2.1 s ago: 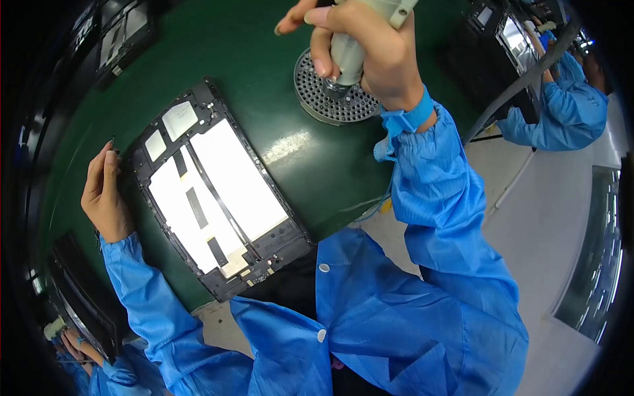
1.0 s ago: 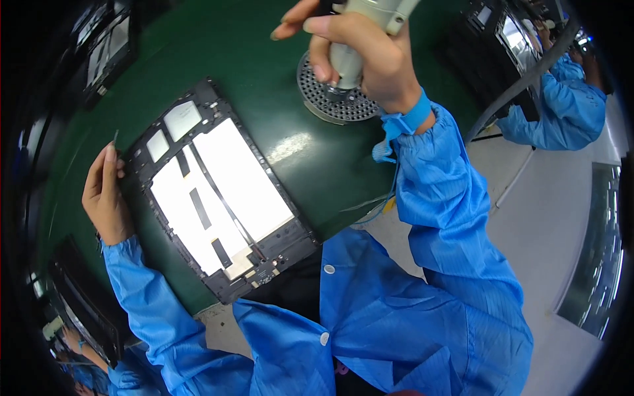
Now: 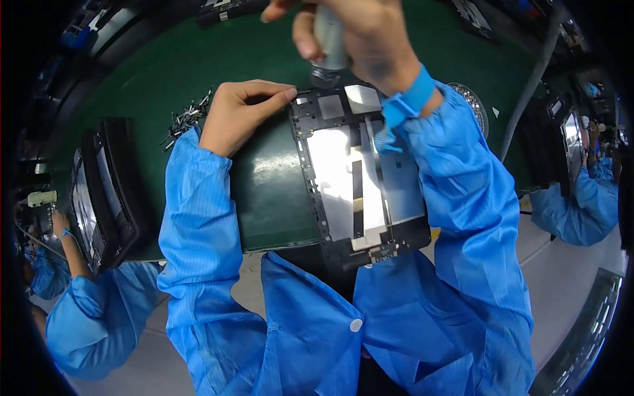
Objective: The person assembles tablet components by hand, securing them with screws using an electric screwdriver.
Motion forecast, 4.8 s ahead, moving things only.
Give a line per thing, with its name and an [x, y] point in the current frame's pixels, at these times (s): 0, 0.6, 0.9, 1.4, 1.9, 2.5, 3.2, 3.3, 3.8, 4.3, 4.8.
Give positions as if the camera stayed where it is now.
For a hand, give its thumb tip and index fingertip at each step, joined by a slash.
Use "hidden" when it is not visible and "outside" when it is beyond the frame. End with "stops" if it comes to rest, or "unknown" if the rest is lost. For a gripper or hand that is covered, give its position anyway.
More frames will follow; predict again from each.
white electric screwdriver: [335, 22] [294, 71] [291, 79] [291, 85] [289, 85] [286, 74] [285, 74] [281, 72] outside [537, 77] [501, 58]
black and silver tablet frame: [359, 176] [362, 181] [365, 179] [359, 182] [366, 183] [358, 186] [350, 190] [350, 190] [326, 125] [271, 0] [230, 7]
left hand: [289, 97]/[290, 89] [291, 98]/[295, 91] [285, 96]/[288, 89] [291, 98]/[294, 97] [283, 98]/[286, 91] [281, 100]/[284, 93] [266, 101]/[265, 97] [261, 103]/[259, 98] [329, 210]/[305, 165] [262, 26]/[248, 9] [398, 1]/outside
right hand: outside [252, 9]/[247, 30] [253, 9]/[248, 31] [255, 11]/[247, 31] [244, 22]/[241, 40] [233, 28]/[241, 54] [230, 33]/[236, 54] [231, 33]/[238, 54] outside [517, 64]/[512, 48] [481, 55]/[478, 41]

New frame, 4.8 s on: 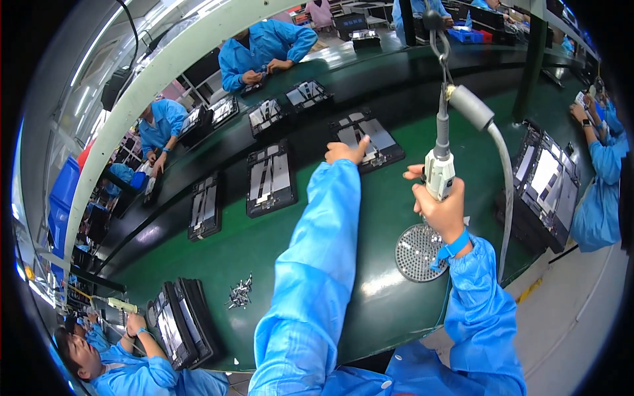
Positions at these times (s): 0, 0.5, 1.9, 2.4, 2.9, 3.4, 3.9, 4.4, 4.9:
white electric screwdriver: [439, 173] [433, 174] [436, 178] [433, 174] [432, 184] [430, 181] [441, 181] [447, 187] [444, 186]
black and silver tablet frame: [367, 141] [367, 135] [343, 310] stops
left hand: [368, 142]/[332, 151] [363, 137]/[336, 138] [327, 329]/[305, 310] [245, 277]/[239, 274] [241, 284]/[237, 283] [244, 287]/[240, 285] [251, 285]/[244, 284] [229, 285]/[225, 282] [227, 288]/[223, 281]
right hand: [418, 188]/[414, 173] [413, 189]/[407, 175] [413, 188]/[406, 174] [410, 185]/[402, 170] [408, 196]/[402, 181] [405, 197]/[399, 182] [427, 175]/[419, 160] stops

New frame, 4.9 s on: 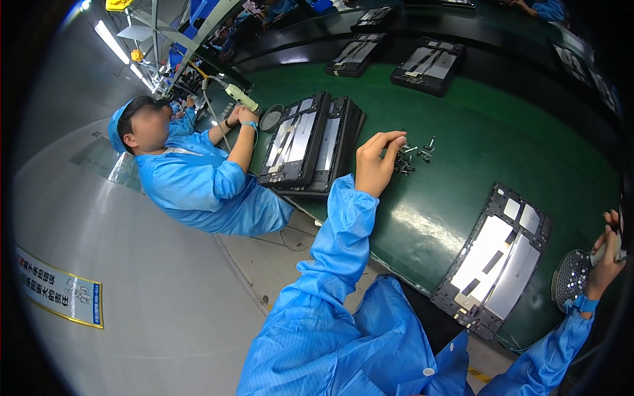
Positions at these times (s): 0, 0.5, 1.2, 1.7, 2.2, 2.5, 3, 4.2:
white electric screwdriver: [610, 249] hidden [601, 259] [610, 279] hidden hidden hidden [615, 257]
small metal bracket: [408, 147] [496, 178] [506, 187] [502, 188] [494, 188] [488, 187] hidden hidden
left hand: [402, 140]/[402, 131] [489, 168]/[492, 166] [501, 186]/[503, 178] [498, 187]/[500, 182] [492, 191]/[495, 188] [482, 189]/[486, 182] [477, 172]/[478, 171] [478, 176]/[479, 174]

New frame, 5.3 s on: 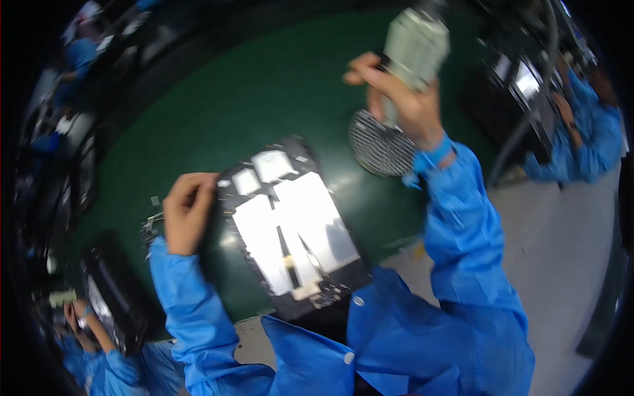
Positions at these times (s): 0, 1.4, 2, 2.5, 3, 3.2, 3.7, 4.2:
white electric screwdriver: [411, 57] [201, 131] [207, 155] [209, 159] [204, 167] [203, 167] [201, 143] [204, 103]
black and silver tablet frame: [292, 230] [295, 236] [290, 239] [288, 239] [286, 242] [283, 243] [290, 245] [309, 230]
left hand: [211, 182]/[214, 178] [235, 176]/[235, 169] [234, 174]/[235, 166] [234, 175]/[236, 165] [234, 176]/[234, 166] [233, 177]/[233, 169] [232, 176]/[232, 171] [352, 303]/[311, 262]
right hand: [367, 72]/[357, 65] [165, 131]/[170, 140] [171, 132]/[174, 144] [171, 135]/[176, 147] [166, 143]/[170, 155] [162, 148]/[173, 161] [165, 154]/[174, 161] [166, 147]/[181, 138]

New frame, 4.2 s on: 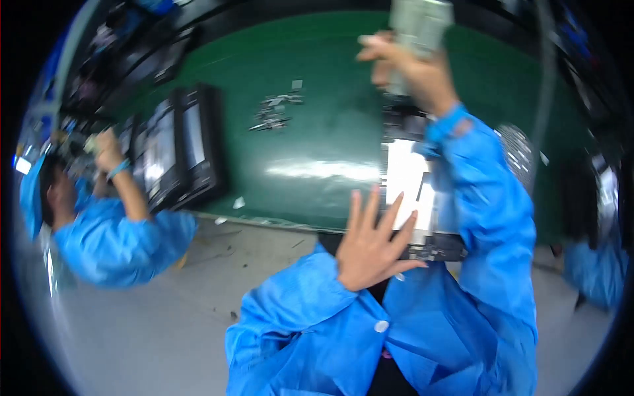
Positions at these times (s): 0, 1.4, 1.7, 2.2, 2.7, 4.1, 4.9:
white electric screwdriver: [416, 35] [563, 108] [555, 101] [557, 102] [558, 104] [581, 126] [550, 140]
black and silver tablet frame: [421, 183] [369, 15] stops
black and silver tablet frame: [163, 148] [173, 144] [157, 152] [368, 136] [421, 172] stops
left hand: [418, 265]/[414, 209] [163, 168]/[140, 160] [145, 175]/[146, 190] [324, 169]/[328, 172] [322, 130]/[304, 136] [363, 96]/[361, 92] [342, 93]/[345, 89]
right hand: [367, 41]/[370, 46] [542, 99]/[541, 80] [533, 93]/[531, 73] [534, 94]/[531, 74] [534, 97]/[531, 76] [565, 110]/[560, 100] [535, 126]/[526, 110]

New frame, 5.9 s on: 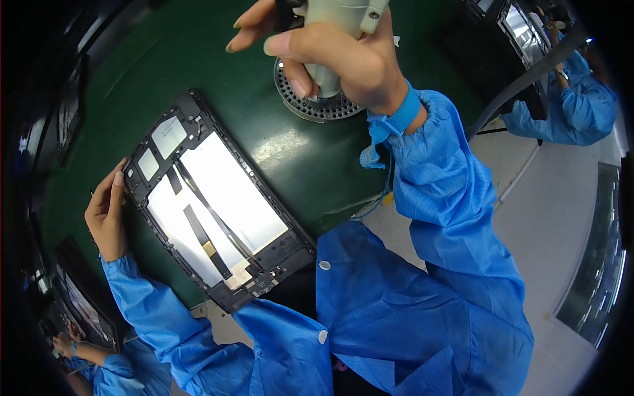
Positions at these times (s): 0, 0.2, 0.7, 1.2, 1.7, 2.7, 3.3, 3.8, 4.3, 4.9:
white electric screwdriver: [339, 28] [361, 8] [79, 134] [79, 176] [89, 176] [86, 181] [78, 141] [49, 137] outside outside
black and silver tablet frame: [216, 201] [216, 201] [216, 209] [210, 214] [211, 215] [204, 219] [212, 222] [199, 229] [108, 74] [107, 51]
left hand: [116, 179]/[117, 165] [119, 175]/[122, 161] [129, 169]/[135, 157] [129, 167]/[136, 158] [130, 165]/[138, 155] [126, 167]/[136, 156] [131, 168]/[138, 161] [266, 291]/[213, 258] [119, 118]/[101, 104] [115, 106]/[105, 92]
right hand: [276, 36]/[254, 23] [293, 29]/[257, 28] [39, 137]/[57, 138] [38, 168]/[59, 175] [43, 163]/[64, 171] [46, 180]/[59, 184] [63, 174]/[72, 176] [35, 192]/[53, 167] outside outside/[269, 6]

